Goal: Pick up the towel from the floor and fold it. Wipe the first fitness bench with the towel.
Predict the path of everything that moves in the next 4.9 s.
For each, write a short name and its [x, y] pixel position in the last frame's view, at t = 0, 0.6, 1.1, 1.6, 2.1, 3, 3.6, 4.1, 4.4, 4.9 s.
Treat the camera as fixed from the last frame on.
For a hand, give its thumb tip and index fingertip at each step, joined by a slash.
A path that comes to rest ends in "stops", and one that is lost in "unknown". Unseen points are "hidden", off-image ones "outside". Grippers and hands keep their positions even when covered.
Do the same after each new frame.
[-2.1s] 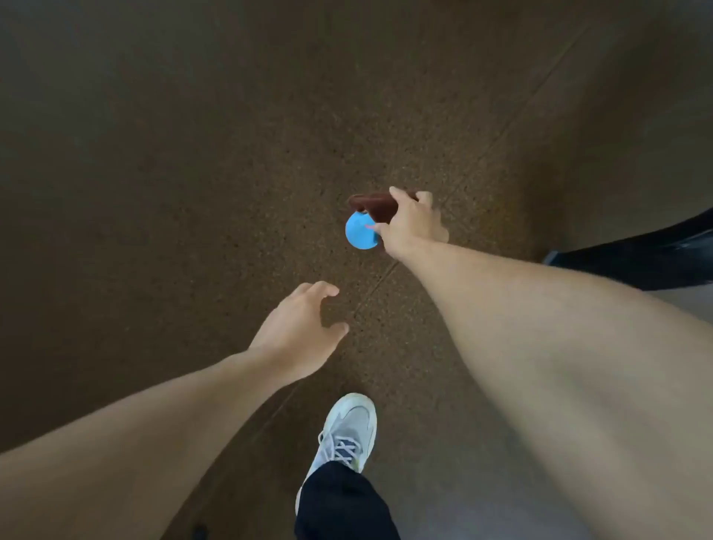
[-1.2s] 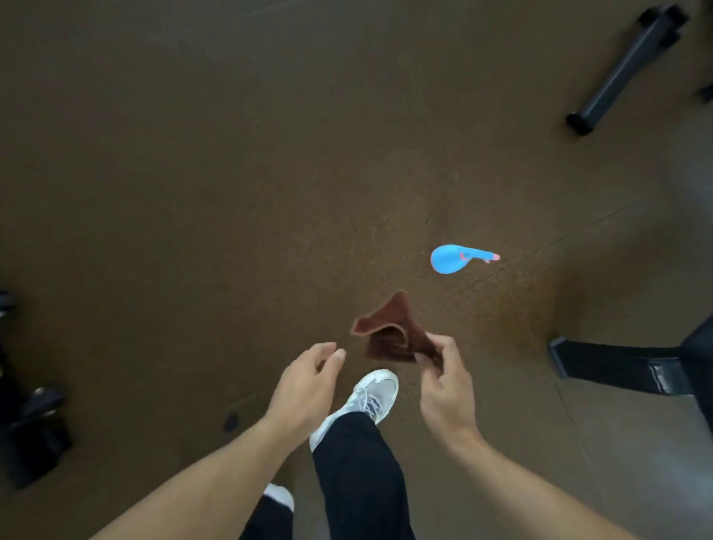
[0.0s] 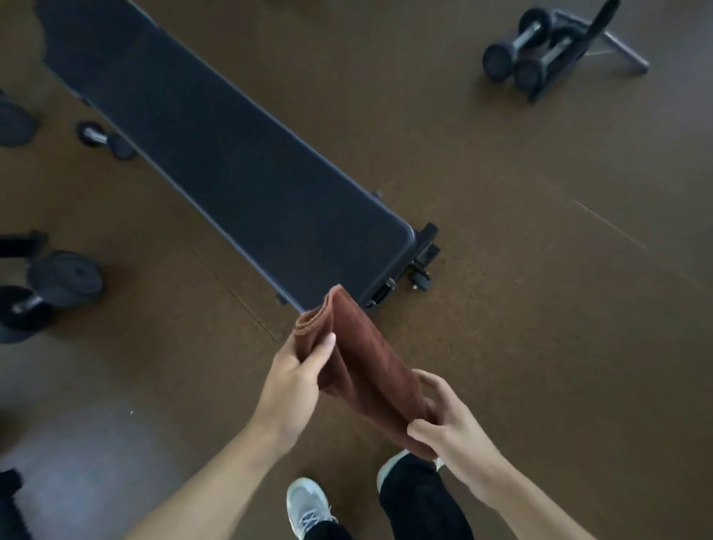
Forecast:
brown towel: [365, 367] [336, 317] [284, 319] [256, 351] [251, 355] [329, 257] [333, 224] [406, 176] [336, 252] [292, 205]
left hand: [334, 333]/[346, 318] [316, 316]/[326, 308] [249, 330]/[254, 296] [231, 366]/[242, 357] [217, 344]/[229, 340] [296, 296]/[282, 249] [298, 245]/[298, 238] [330, 311]/[314, 255] [310, 287]/[292, 243] [261, 201]/[225, 198]
right hand: [413, 436]/[399, 389] [352, 319]/[346, 304] [299, 322]/[287, 303] [277, 378]/[274, 323] [272, 372]/[291, 364] [304, 279]/[330, 215] [305, 245]/[325, 177] [393, 159]/[425, 144] [324, 241]/[336, 227] [278, 201]/[272, 173]

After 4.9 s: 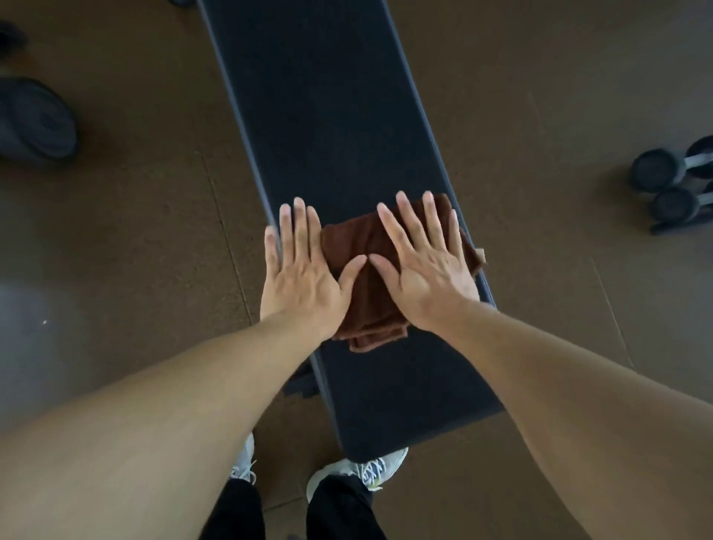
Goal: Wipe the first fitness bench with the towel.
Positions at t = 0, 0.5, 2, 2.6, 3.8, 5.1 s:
brown towel: [392, 271] [392, 237] [244, 57] [303, 240] [417, 206] [378, 311]
left hand: [358, 247]/[305, 203] [362, 233]/[301, 192] [346, 261]/[243, 191] [354, 471]/[291, 386] [389, 319]/[339, 200] [295, 259]/[286, 154]
right hand: [376, 253]/[386, 204] [375, 220]/[386, 163] [213, 97]/[189, 37] [266, 272]/[252, 221] [399, 173]/[430, 137] [345, 293]/[372, 258]

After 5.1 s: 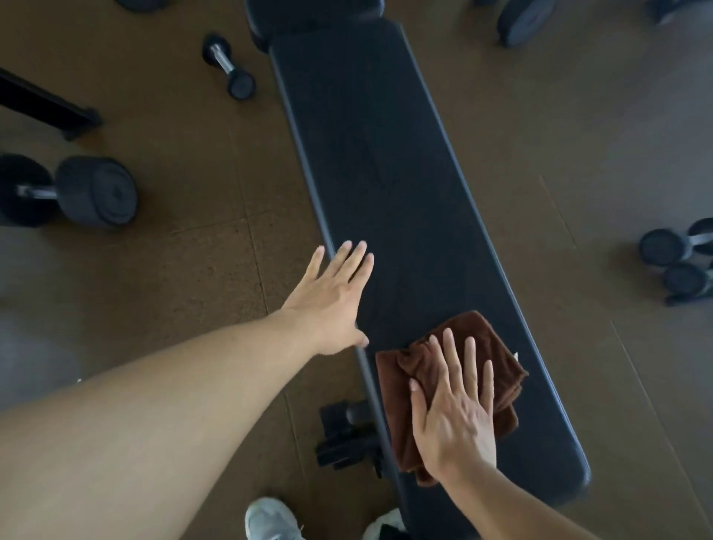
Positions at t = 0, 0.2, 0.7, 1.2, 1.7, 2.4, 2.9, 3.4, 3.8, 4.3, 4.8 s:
brown towel: [448, 392] [441, 356] [428, 190] [416, 159] [357, 229] [388, 132] [518, 398] [487, 472] [531, 408] [469, 272] [418, 372]
left hand: [370, 339]/[366, 247] [358, 326]/[381, 208] [363, 325]/[382, 213] [357, 318]/[386, 212] [244, 275]/[278, 210] [328, 178]/[341, 137] [459, 337]/[481, 281] [426, 419]/[481, 307] [422, 420]/[480, 314] [348, 283]/[417, 220] [342, 292]/[417, 232]
right hand: [418, 374]/[436, 338] [411, 340]/[424, 304] [406, 171]/[423, 145] [403, 131]/[426, 114] [323, 218]/[361, 200] [373, 110]/[395, 97] [524, 365]/[545, 348] [444, 458]/[481, 432] [530, 380]/[551, 360] [449, 243]/[485, 243] [372, 357]/[410, 338]

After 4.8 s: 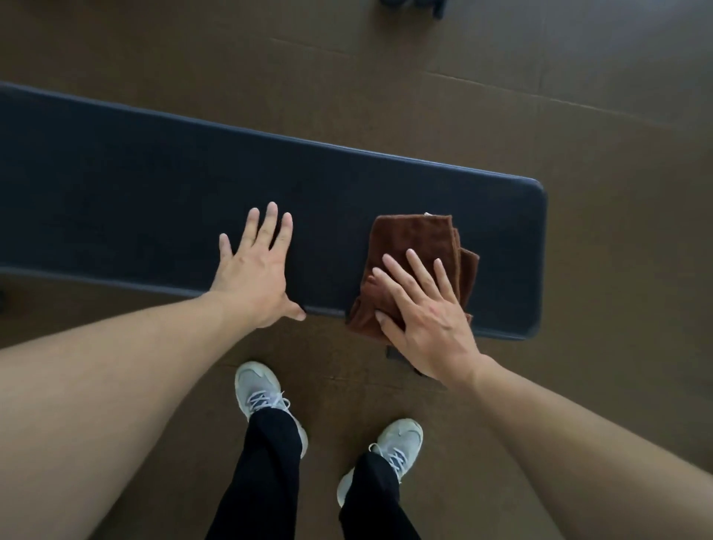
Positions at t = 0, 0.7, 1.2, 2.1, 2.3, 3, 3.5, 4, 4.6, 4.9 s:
brown towel: [412, 276] [422, 287] [300, 267] [411, 281] [454, 287] [174, 245] [12, 221] [247, 254] [226, 170] [56, 130]
left hand: [309, 310]/[285, 209] [305, 308]/[302, 219] [198, 335]/[216, 263] [365, 360]/[370, 274] [407, 368]/[411, 277] [103, 331]/[88, 259] outside [193, 297]/[148, 217] [109, 249]/[106, 207] outside
right hand: [381, 310]/[380, 268] [384, 329]/[390, 279] [251, 322]/[268, 241] [376, 336]/[377, 263] [422, 345]/[422, 268] [158, 301]/[133, 233] [2, 277]/outside [216, 314]/[205, 241] [168, 184]/[213, 134] outside/[38, 80]

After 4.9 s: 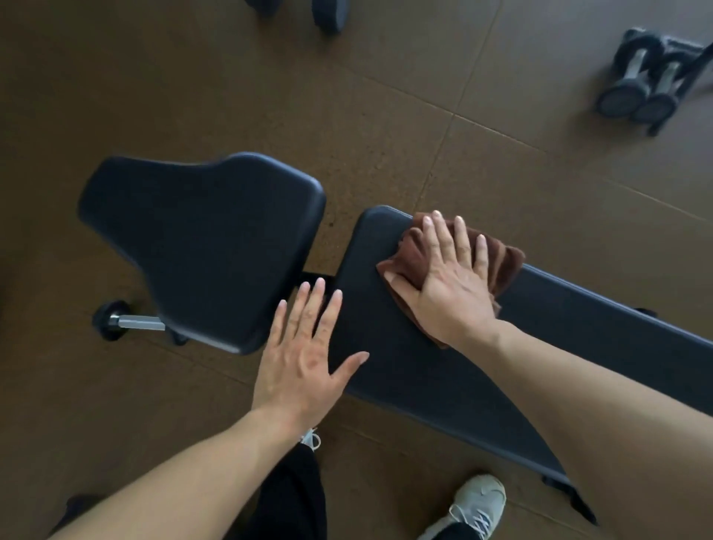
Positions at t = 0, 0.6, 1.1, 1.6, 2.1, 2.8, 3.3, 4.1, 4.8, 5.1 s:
brown towel: [450, 274] [364, 301] [428, 250] [555, 288] [411, 222] [549, 317] [370, 354] [561, 419] [513, 397] [516, 397]
left hand: [362, 348]/[330, 290] [296, 346]/[291, 290] [432, 278]/[376, 221] [456, 340]/[380, 226] [458, 342]/[384, 227] [427, 369]/[384, 294] [301, 495]/[268, 446] [430, 462]/[416, 400] [438, 463]/[425, 388] [461, 465]/[433, 396]
right hand: [390, 264]/[429, 214] [312, 342]/[323, 290] [414, 229]/[418, 209] [533, 253]/[524, 257] [391, 197]/[388, 217] [517, 349]/[513, 287] [338, 411]/[325, 347] [538, 491]/[525, 421] [483, 467]/[473, 387] [480, 454]/[469, 383]

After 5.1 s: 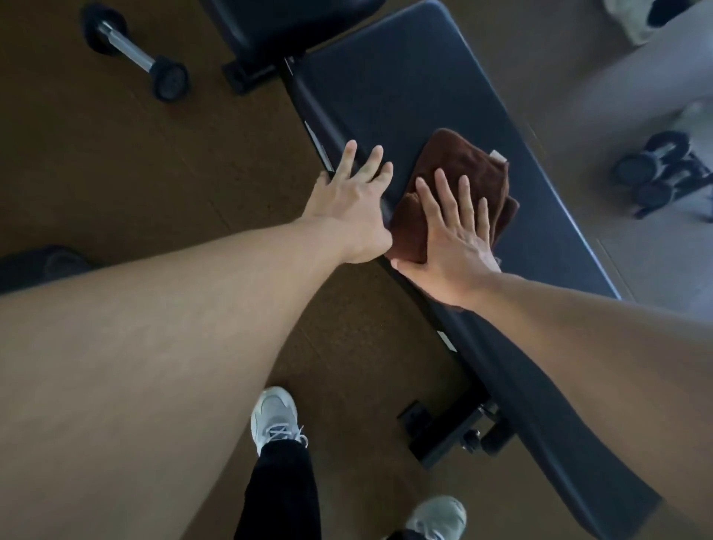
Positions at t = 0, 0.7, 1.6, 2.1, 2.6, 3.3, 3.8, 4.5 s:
brown towel: [452, 205] [617, 386] [657, 384] [634, 355] [567, 261] [447, 66] [438, 74] [353, 98]
left hand: [375, 227]/[388, 156] [565, 354]/[569, 297] [648, 432]/[612, 320] [647, 432]/[612, 322] [548, 333]/[542, 262] [431, 173]/[400, 61] [403, 182]/[358, 112] [347, 275]/[292, 222]
right hand: [390, 254]/[422, 174] [576, 388]/[596, 347] [661, 365]/[648, 357] [633, 333]/[622, 316] [560, 231]/[567, 219] [430, 21]/[454, 20] [393, 115]/[395, 69] [322, 167]/[303, 122]

